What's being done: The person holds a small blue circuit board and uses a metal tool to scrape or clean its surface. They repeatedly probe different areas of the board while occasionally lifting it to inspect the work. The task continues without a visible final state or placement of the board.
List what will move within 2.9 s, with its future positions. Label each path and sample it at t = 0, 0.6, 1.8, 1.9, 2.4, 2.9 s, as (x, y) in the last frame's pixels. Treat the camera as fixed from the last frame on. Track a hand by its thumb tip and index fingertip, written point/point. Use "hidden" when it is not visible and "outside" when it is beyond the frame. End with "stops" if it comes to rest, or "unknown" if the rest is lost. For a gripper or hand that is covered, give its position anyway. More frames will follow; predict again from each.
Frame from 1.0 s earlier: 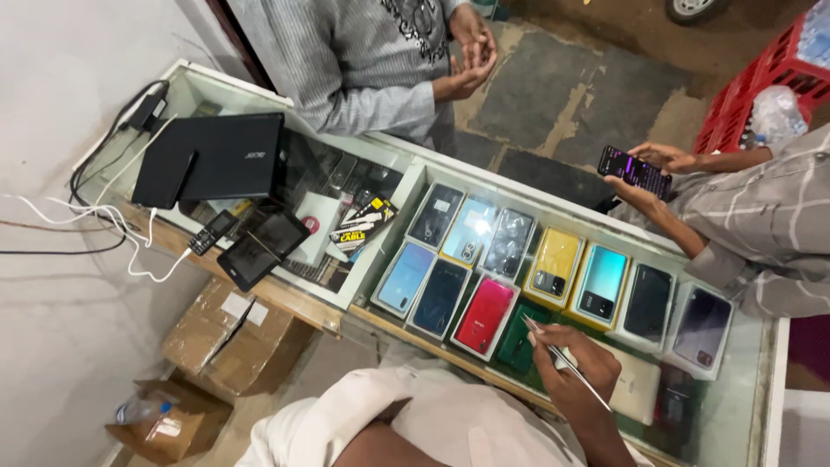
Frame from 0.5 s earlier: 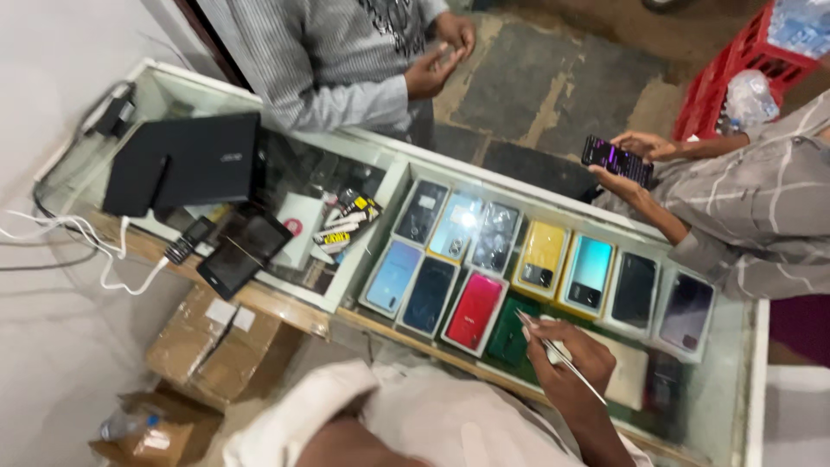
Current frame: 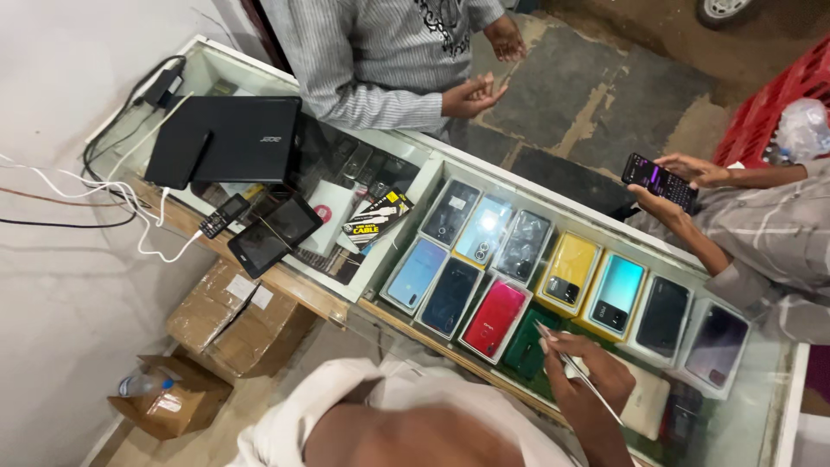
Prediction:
thin metal scraping tool: (581, 376) (576, 367) (542, 360) (539, 357) (543, 360) (523, 335)
small blue circuit board: hidden (430, 328) (449, 338) (445, 340) (453, 340) (435, 331)
left hand: outside (447, 313)/(452, 310) (480, 345)/(479, 345) (477, 347)/(475, 346) (481, 346)/(475, 344) (466, 336)/(461, 339)
right hand: (545, 344)/(555, 339) (543, 346)/(548, 341) (497, 355)/(505, 353) (494, 356)/(503, 353) (495, 356)/(500, 355) (488, 343)/(494, 336)

